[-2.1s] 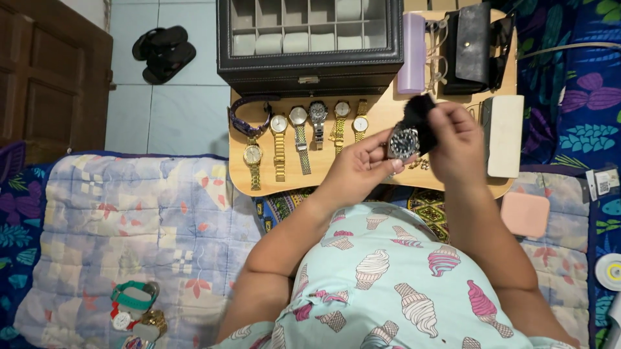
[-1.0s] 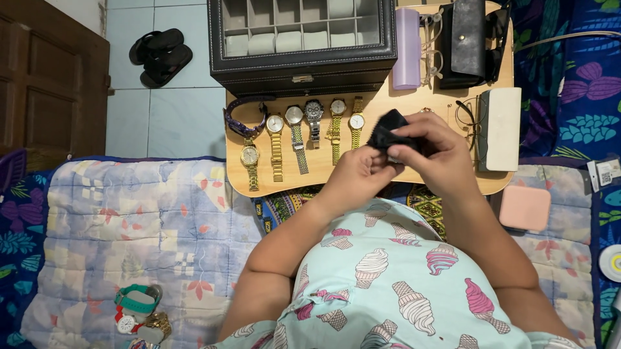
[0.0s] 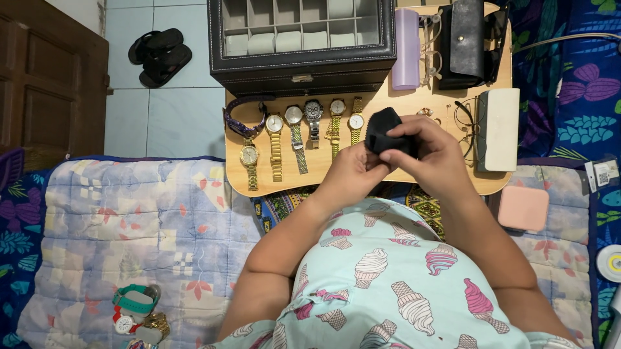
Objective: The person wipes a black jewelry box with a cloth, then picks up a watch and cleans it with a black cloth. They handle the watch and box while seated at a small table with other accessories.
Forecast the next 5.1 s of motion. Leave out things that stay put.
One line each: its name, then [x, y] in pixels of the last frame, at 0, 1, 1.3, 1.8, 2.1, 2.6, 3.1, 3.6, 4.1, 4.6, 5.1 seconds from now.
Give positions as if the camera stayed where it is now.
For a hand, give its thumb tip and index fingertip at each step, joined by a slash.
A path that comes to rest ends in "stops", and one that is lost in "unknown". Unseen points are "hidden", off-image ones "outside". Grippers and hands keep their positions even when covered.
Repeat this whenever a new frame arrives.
silver metal watch with black dial: hidden [391, 142] [388, 143] [383, 144] [381, 142] [384, 141] [388, 138] [383, 129] [389, 134] [385, 126] [388, 128]
black cleaning cloth: [387, 133] [399, 118] [373, 127] [382, 129] [385, 126] [391, 132] [400, 143] [401, 154] [407, 145] [388, 137] [398, 139]
left hand: [390, 165]/[395, 155] [390, 162]/[393, 128] [384, 156]/[388, 136] [385, 159]/[387, 132] [383, 156]/[384, 123] [387, 153]/[387, 122] [389, 153]/[390, 122] [384, 147]/[384, 117] [392, 149]/[394, 123] [390, 159]/[388, 123] [391, 164]/[388, 125]
right hand: [389, 154]/[394, 138] [422, 125]/[413, 119] [385, 144]/[381, 129] [393, 134]/[388, 118] [398, 137]/[395, 126] [401, 140]/[399, 123] [408, 140]/[401, 125] [417, 137]/[407, 123] [412, 131]/[414, 130] [390, 156]/[388, 147] [389, 155]/[392, 147]

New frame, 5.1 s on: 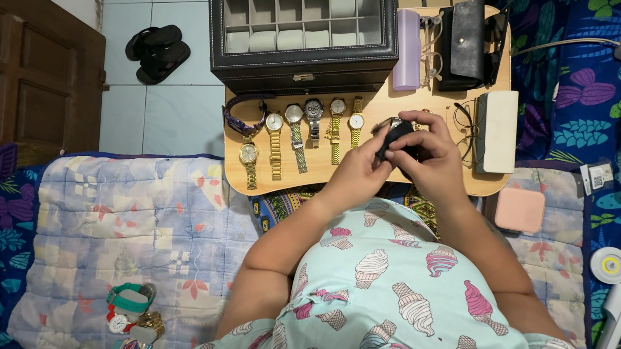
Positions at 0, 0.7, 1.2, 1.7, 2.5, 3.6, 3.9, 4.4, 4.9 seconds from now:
silver metal watch with black dial: [390, 128] [391, 138] [384, 145] hidden hidden hidden [396, 146] [384, 155] [382, 159]
black cleaning cloth: [400, 140] [411, 155] [376, 127] [371, 140] [385, 140] [388, 136] [401, 131] [391, 135] [389, 138]
left hand: [392, 164]/[390, 125] [389, 161]/[393, 123] [388, 159]/[394, 144] [386, 157]/[388, 141] [387, 157]/[389, 128] [387, 160]/[392, 130] [390, 162]/[394, 131] [386, 156]/[395, 135] [386, 154]/[394, 137]
right hand: [391, 155]/[394, 148] [412, 146]/[415, 133] [393, 143]/[388, 128] [387, 144]/[381, 131] [391, 146]/[398, 142] [393, 146]/[408, 128] [408, 127]/[411, 114] [399, 141]/[400, 117] [401, 138]/[400, 126]

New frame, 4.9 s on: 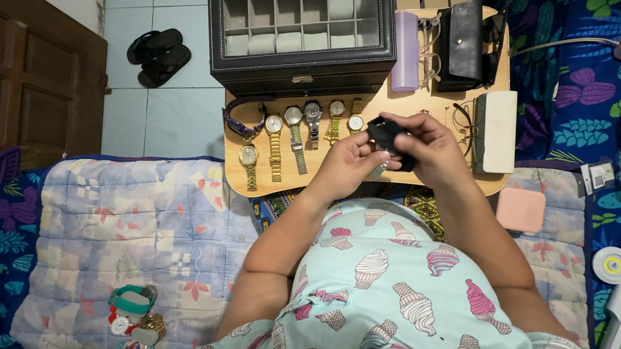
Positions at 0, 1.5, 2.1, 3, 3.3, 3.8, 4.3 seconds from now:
silver metal watch with black dial: [382, 159] [390, 152] [398, 148] hidden hidden hidden [390, 150]
black cleaning cloth: [389, 138] [392, 147] [407, 135] [394, 143] [394, 143] [397, 144] [401, 145]
left hand: [385, 154]/[394, 137] [390, 164]/[396, 141] stops
right hand: [401, 138]/[400, 126] [393, 132]/[398, 130] [419, 116]/[415, 125] [388, 162]/[383, 122] [386, 157]/[384, 122] [391, 157]/[385, 124] [399, 154]/[394, 130]

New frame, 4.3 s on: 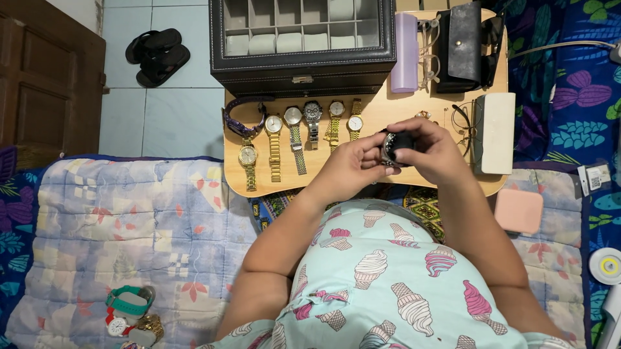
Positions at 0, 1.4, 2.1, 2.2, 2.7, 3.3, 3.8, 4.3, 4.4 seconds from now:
silver metal watch with black dial: [389, 150] [351, 154] [357, 157] [356, 157] [355, 157] [356, 159] [352, 154] [354, 153] [358, 157]
black cleaning cloth: [401, 145] [399, 133] [383, 166] [383, 164] [378, 157] [376, 158] [375, 166] [383, 168] [384, 172]
left hand: [388, 169]/[397, 138] [355, 138]/[362, 142] [365, 148]/[366, 132] [362, 143]/[363, 129] [360, 142]/[360, 129] [360, 143]/[361, 130] [349, 134]/[348, 120] [354, 135]/[355, 122] [358, 138]/[359, 125]
right hand: [398, 154]/[394, 130] [425, 113]/[402, 103] [372, 152]/[387, 150] [374, 150]/[384, 150] [376, 156]/[372, 155] [374, 154]/[380, 163] [377, 162]/[375, 160] [391, 164]/[387, 161] [388, 176]/[381, 164]

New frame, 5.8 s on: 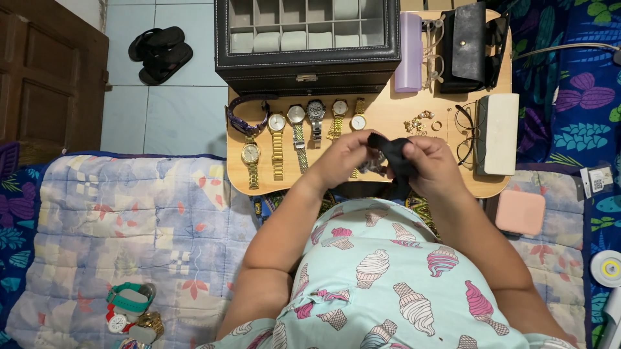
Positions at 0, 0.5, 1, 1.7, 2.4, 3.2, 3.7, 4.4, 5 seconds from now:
silver metal watch with black dial: [373, 162] [372, 150] [372, 145] [379, 145] [370, 141] [376, 142] [379, 145] [374, 151] [376, 155]
black cleaning cloth: [396, 159] [392, 166] [387, 168] [392, 162] [391, 165] [389, 163] [392, 160] [401, 159] [399, 153]
left hand: [373, 150]/[386, 148] [369, 146]/[375, 141] [371, 140]/[375, 138] [372, 135]/[382, 134] [352, 116]/[371, 120] [362, 123]/[377, 129] [381, 141]/[385, 137] [363, 126]/[371, 124] [375, 130]/[384, 130]
right hand: [411, 147]/[395, 152] [395, 163]/[383, 155] [390, 166]/[381, 154] [394, 162]/[382, 153] [398, 162]/[378, 156] [391, 155]/[382, 154] [399, 152]/[384, 156] [398, 150]/[388, 161] [394, 150]/[391, 150]

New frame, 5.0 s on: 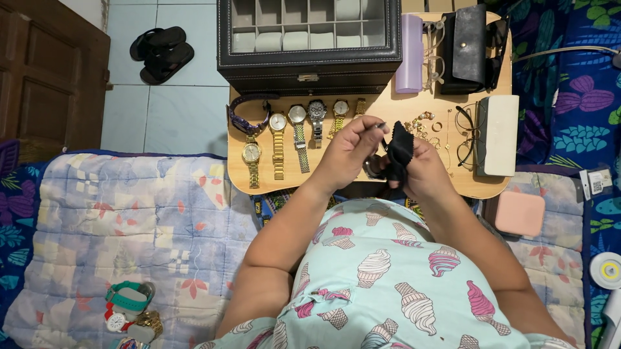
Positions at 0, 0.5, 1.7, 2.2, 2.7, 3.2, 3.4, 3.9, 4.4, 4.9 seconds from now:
silver metal watch with black dial: [376, 155] [367, 145] [371, 146] [379, 142] [370, 147] [381, 156] [374, 153] [397, 153] [401, 145] [367, 133]
black cleaning cloth: [399, 154] [391, 162] [392, 150] [409, 143] [402, 147] [391, 146] [381, 145] [392, 130] [398, 118] [411, 143]
left hand: [376, 131]/[385, 130] [347, 110]/[365, 121] [350, 111]/[358, 129] [357, 115]/[374, 122] [358, 118]/[379, 115] [381, 129]/[391, 103] [372, 124]/[387, 103] [390, 147]/[392, 122] [397, 177]/[394, 164] [356, 117]/[363, 117]
right hand: [394, 150]/[391, 151] [405, 155]/[380, 151] [393, 152]/[384, 155] [427, 138]/[407, 134] [410, 144]/[391, 137] [382, 142]/[378, 133] [382, 149]/[376, 139] [402, 124]/[391, 124] [407, 116]/[395, 122] [423, 133]/[396, 130]

